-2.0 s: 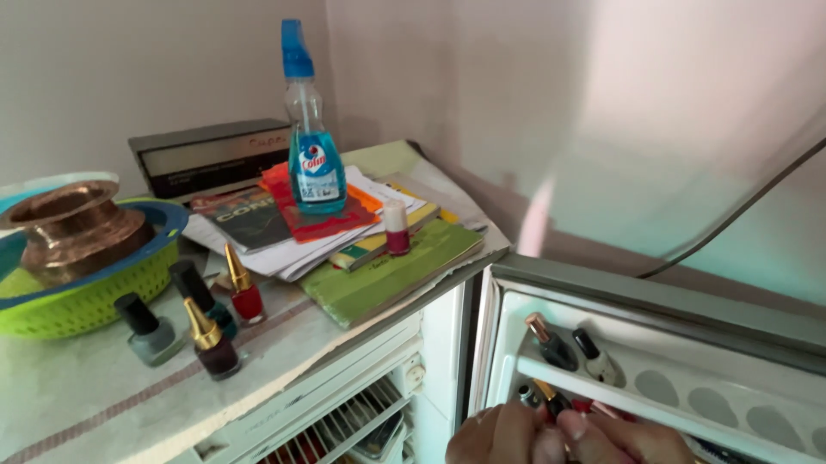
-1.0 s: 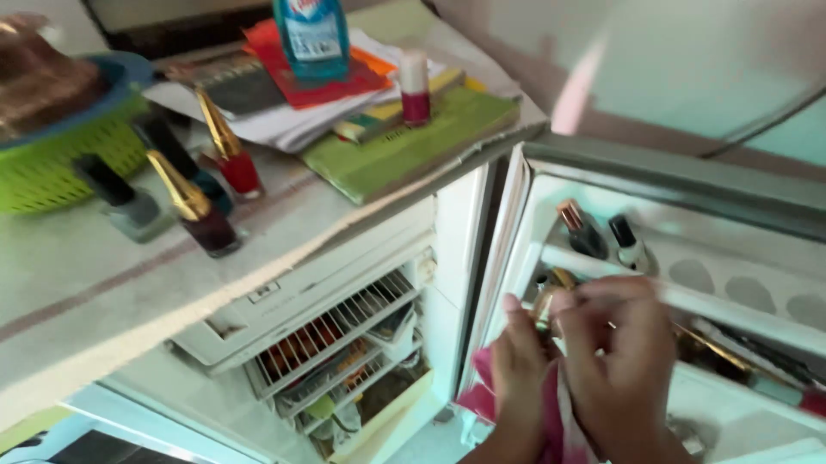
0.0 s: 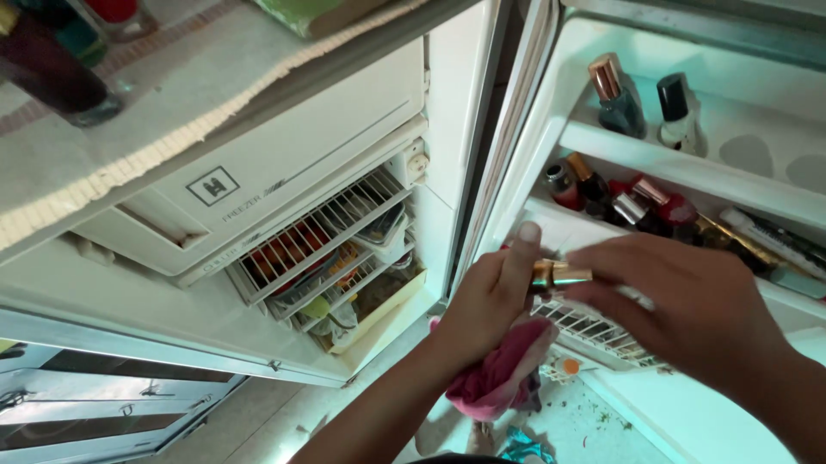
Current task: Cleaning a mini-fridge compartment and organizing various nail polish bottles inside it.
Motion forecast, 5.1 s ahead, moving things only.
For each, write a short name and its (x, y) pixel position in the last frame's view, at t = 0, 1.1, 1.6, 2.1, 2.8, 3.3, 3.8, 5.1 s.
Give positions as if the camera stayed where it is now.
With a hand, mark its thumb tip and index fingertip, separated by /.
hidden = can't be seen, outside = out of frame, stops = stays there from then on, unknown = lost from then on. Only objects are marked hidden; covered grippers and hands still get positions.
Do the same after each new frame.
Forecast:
pink cleaning cloth: (501, 370) (499, 399) (516, 403) (520, 405) (520, 410) (549, 409) (571, 391) hidden
gold nail polish bottle: (547, 275) (557, 302) (562, 312) (563, 316) (566, 316) (582, 320) (600, 312) (664, 265)
left hand: (526, 233)/(524, 297) (528, 251)/(532, 325) (529, 250)/(563, 311) (532, 252)/(566, 319) (537, 257)/(556, 336) (561, 265)/(547, 339) (574, 259)/(561, 327) unknown
right hand: (581, 296)/(588, 258) (629, 326)/(619, 284) (674, 343)/(663, 297) (668, 348)/(658, 299) (657, 352)/(632, 313) (638, 352)/(619, 299) (635, 348)/(626, 299) (676, 253)/(678, 263)

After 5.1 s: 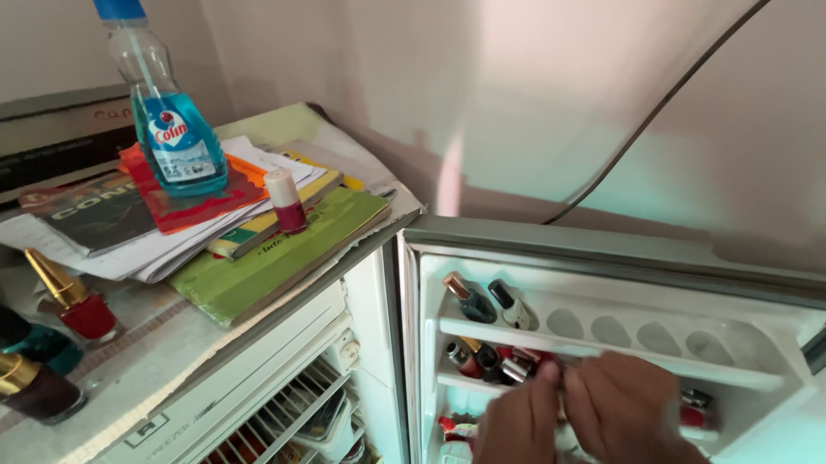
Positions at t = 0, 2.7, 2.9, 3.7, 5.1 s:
gold nail polish bottle: (561, 402) (561, 321) stops
pink nail polish bottle with pale cap: (287, 202) (523, 396) (509, 437) (460, 413) (463, 432)
right hand: (569, 389)/(575, 396) (550, 385)/(552, 397) (538, 440)/(553, 418) (511, 434)/(491, 389) (545, 429)/(521, 391)

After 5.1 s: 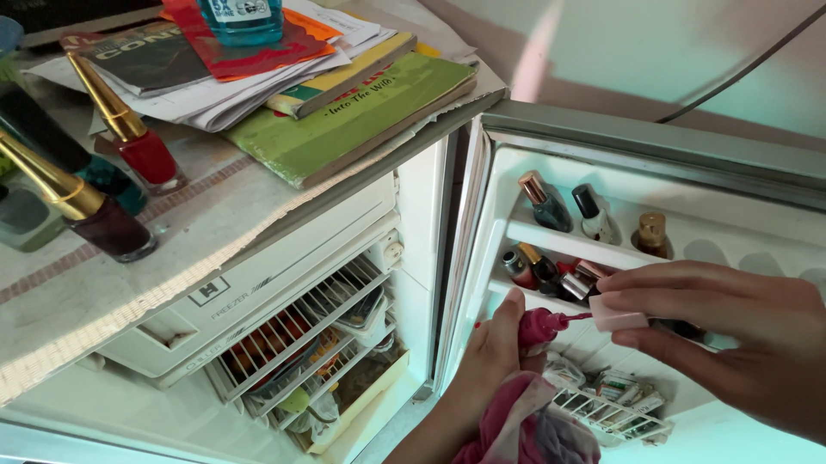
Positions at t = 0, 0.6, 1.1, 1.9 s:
pink cleaning cloth: (527, 423) (544, 422) (556, 423) (578, 408)
pink nail polish bottle with pale cap: (539, 327) (565, 326) (577, 332) (589, 352)
left hand: (513, 293)/(533, 346) (530, 297)/(547, 349) (540, 298)/(554, 358) (555, 352)/(548, 336)
right hand: (630, 335)/(608, 295) (606, 351)/(596, 312) (627, 343)/(614, 307) (616, 354)/(642, 354)

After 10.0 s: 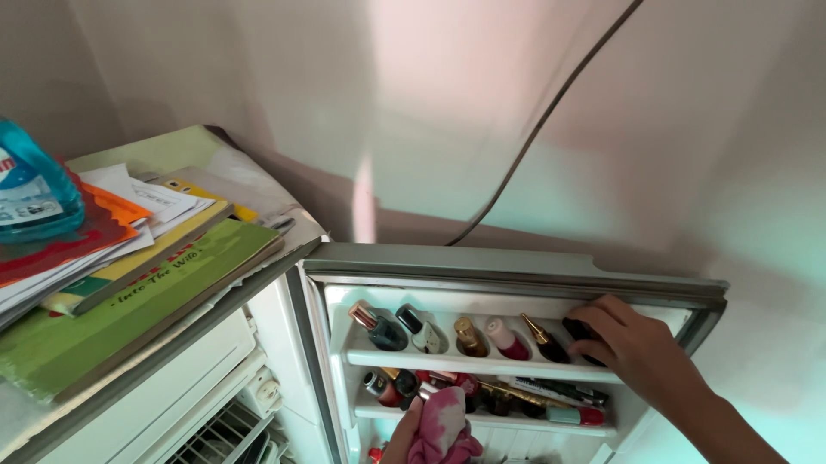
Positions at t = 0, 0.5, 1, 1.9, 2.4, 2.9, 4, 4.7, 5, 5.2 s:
pink cleaning cloth: (443, 428) (389, 381) (264, 462) (517, 455) outside (513, 456) (470, 429) (456, 423) stops
teal nail polish bottle with black cap: (583, 340) hidden hidden (613, 344) stops
red nail polish bottle with gold cap: hidden outside outside (538, 437) (526, 444) (536, 456) (659, 341) (624, 335) (625, 336) (639, 331)
left hand: (413, 406)/(442, 397) (352, 407)/(373, 382) (176, 441)/(222, 400) (505, 373)/(552, 404) (514, 425)/(535, 415) (530, 449)/(552, 440) (487, 412)/(480, 376) (472, 409)/(463, 375) (470, 410)/(460, 375) (468, 415)/(456, 376)
right hand: (572, 351)/(572, 317) (380, 391)/(380, 367) outside (535, 425)/(541, 402) (548, 429)/(533, 423) (541, 444)/(533, 429) (652, 327)/(656, 312) (626, 349)/(634, 325) (626, 351)/(625, 324) (632, 350)/(635, 321)

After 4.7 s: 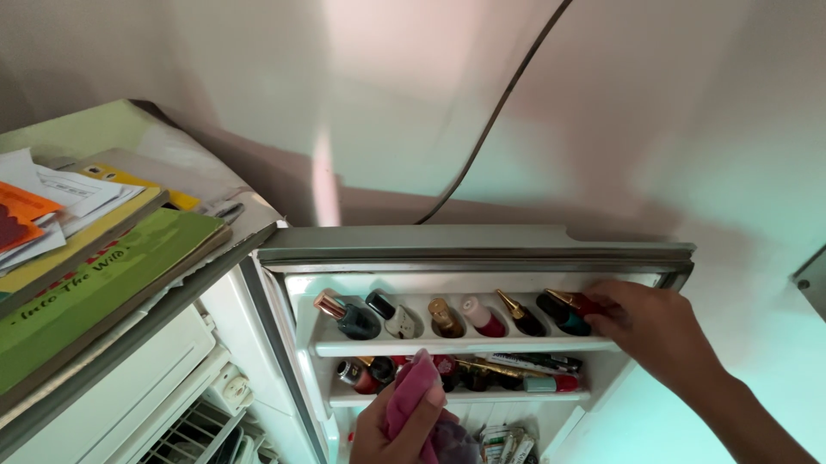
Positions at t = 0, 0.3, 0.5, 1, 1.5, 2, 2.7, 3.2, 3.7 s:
pink cleaning cloth: (421, 406) (418, 405) (417, 404) (416, 404) (412, 409) (402, 403) (435, 308) (437, 300) (424, 323)
red nail polish bottle with gold cap: (583, 305) (584, 306) (597, 300) (544, 308) (537, 311) (581, 301) (469, 292) (474, 283) (447, 295)
left hand: (436, 391)/(427, 357) (434, 392)/(425, 357) (433, 397)/(421, 358) (436, 405)/(428, 365) (433, 400)/(422, 365) (424, 408)/(410, 364) (443, 325)/(421, 309) (439, 332)/(420, 315) (435, 344)/(420, 319)
right hand: (586, 319)/(592, 295) (585, 322)/(584, 295) (591, 320)/(594, 291) (537, 329)/(543, 302) (530, 330)/(534, 296) (587, 311)/(586, 282) (467, 310)/(467, 277) (477, 304)/(476, 265) (446, 315)/(439, 280)

